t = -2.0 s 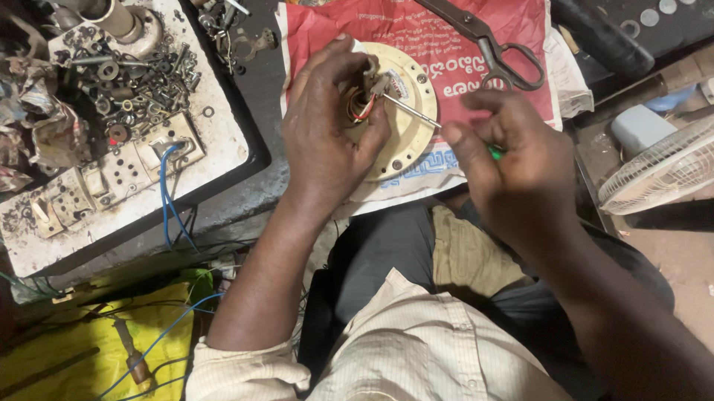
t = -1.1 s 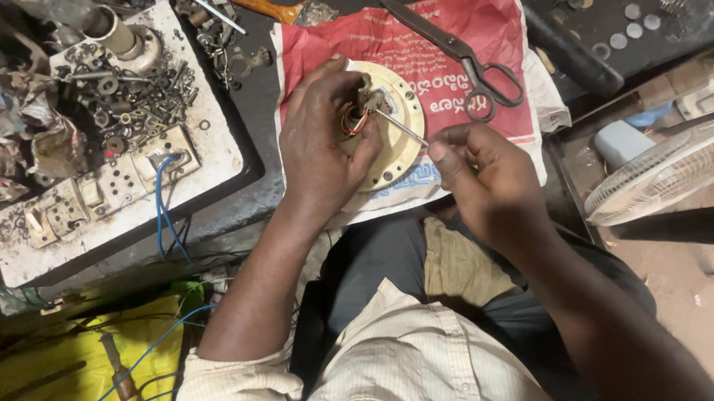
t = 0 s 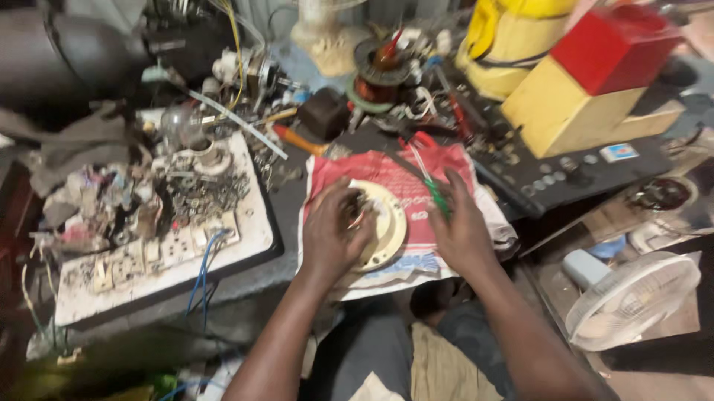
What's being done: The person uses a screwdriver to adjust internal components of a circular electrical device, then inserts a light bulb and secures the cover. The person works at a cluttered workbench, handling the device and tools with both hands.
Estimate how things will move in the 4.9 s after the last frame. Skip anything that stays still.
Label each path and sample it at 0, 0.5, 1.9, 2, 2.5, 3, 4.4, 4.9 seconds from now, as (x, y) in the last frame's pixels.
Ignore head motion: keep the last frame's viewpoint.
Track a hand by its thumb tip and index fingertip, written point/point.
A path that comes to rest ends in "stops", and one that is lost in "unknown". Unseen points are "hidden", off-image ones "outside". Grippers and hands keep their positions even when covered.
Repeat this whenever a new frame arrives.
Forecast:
cream round ceiling fan motor: (368, 224) (380, 242) (370, 264) (371, 260) (353, 323) (353, 323) (381, 240) (385, 247)
green-handled screwdriver: (433, 187) (388, 168) stops
left hand: (370, 215)/(352, 188) (375, 218)/(360, 184) (355, 258)/(347, 204) (354, 262)/(342, 202) outside outside (384, 203)/(328, 180) (390, 222)/(351, 188)
right hand: (431, 208)/(450, 174) (485, 352)/(498, 342) outside outside outside outside outside outside

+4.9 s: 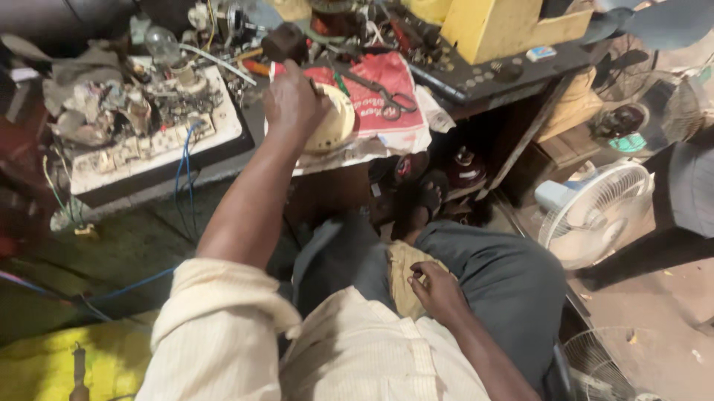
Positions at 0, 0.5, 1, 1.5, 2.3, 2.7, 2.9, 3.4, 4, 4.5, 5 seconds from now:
cream round ceiling fan motor: (326, 116) (422, 246) (414, 259) (422, 258) (423, 260) stops
left hand: (329, 100)/(296, 72) (421, 218)/(392, 191) (395, 236)/(403, 249) (402, 244)/(404, 252) (401, 246)/(402, 256) (402, 247)/(402, 252) (399, 246)/(403, 254) (399, 249)/(400, 257) stops
right hand: (411, 280)/(414, 269) (448, 248)/(419, 239) (440, 255)/(416, 249) (450, 249)/(424, 245) (450, 249)/(425, 245) (454, 249)/(428, 245) (447, 253)/(430, 242) (450, 248)/(422, 244) stops

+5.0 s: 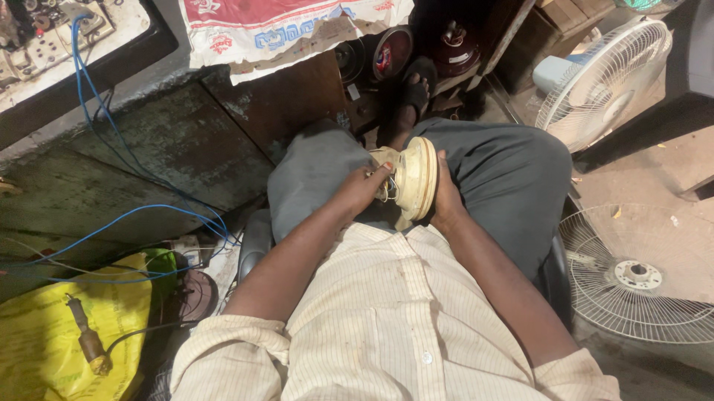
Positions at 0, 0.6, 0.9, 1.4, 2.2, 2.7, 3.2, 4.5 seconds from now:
left hand: (390, 165)/(385, 178) (390, 166)/(384, 178) (379, 156)/(391, 162) (381, 167)/(382, 157) (376, 154)/(373, 157) (381, 167)/(382, 162) (374, 152)/(372, 162) (382, 167)/(383, 157)
right hand: (444, 153)/(410, 156) (443, 154)/(410, 156) (455, 154)/(418, 149) stops

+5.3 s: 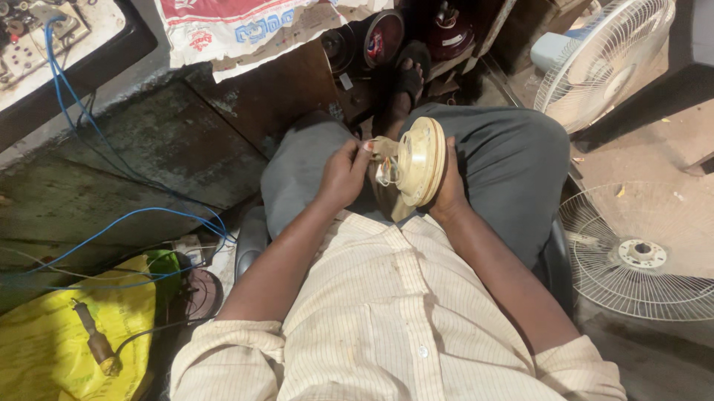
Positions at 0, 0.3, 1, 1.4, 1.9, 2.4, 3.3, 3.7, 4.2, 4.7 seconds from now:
left hand: (370, 144)/(367, 153) (379, 156)/(376, 155) (380, 152)/(373, 154) (386, 160)/(386, 159) (383, 152)/(387, 158) (390, 162)/(384, 158) (388, 161)/(386, 157) (387, 159)/(382, 162) (381, 153)/(380, 156) (387, 161)/(385, 164)
right hand: (454, 139)/(415, 135) (456, 140)/(417, 135) (445, 141)/(424, 135) (452, 142)/(420, 142) (459, 144)/(425, 143) stops

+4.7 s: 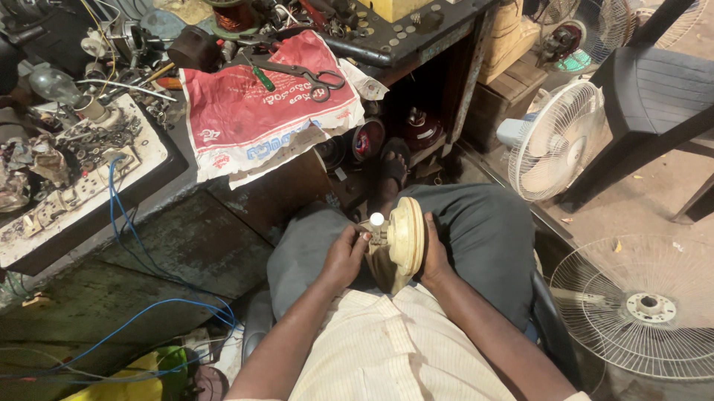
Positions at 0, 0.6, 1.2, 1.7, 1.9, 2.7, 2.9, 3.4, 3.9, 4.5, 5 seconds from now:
cream round ceiling fan motor: (404, 236) (403, 237) (405, 236) (406, 236) (406, 235) (403, 237) (403, 239) (389, 227) (353, 132) (272, 63) (244, 67)
left hand: (368, 235)/(367, 237) (358, 226)/(360, 237) (367, 234)/(368, 236) (364, 230)/(364, 234) (369, 237)/(367, 230) (364, 231)/(366, 234) (364, 230)/(361, 230) (354, 204)/(363, 210) (331, 162)/(316, 125) (266, 93)/(242, 54) (256, 94)/(232, 74)
right hand: (431, 214)/(402, 216) (430, 215)/(399, 217) (431, 215)/(401, 216) (432, 213)/(402, 214) (434, 214)/(404, 215) (430, 216)/(401, 217) (428, 216)/(399, 216) (416, 204)/(387, 202) (373, 109)/(354, 113) (286, 28)/(272, 48) (232, 48)/(248, 42)

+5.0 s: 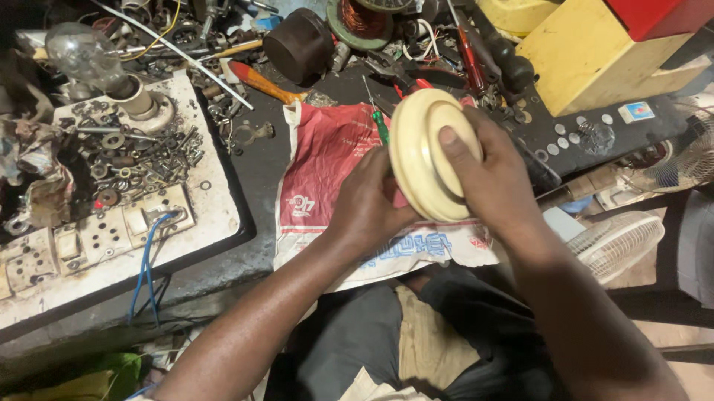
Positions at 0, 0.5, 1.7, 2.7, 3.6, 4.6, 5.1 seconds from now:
cream round ceiling fan motor: (435, 155) (408, 151) (401, 155) (406, 159) (405, 154) stops
left hand: (434, 210)/(406, 147) (383, 198)/(381, 134) (388, 180)/(388, 156) (389, 179)/(389, 159) (390, 177)/(386, 151) (387, 177)/(387, 154) (384, 176)/(387, 153)
right hand: (445, 130)/(455, 107) (411, 140)/(442, 106) (408, 123)/(419, 97) (472, 129)/(450, 126) (429, 209)/(428, 179) (406, 193)/(418, 162) (407, 192)/(418, 163)

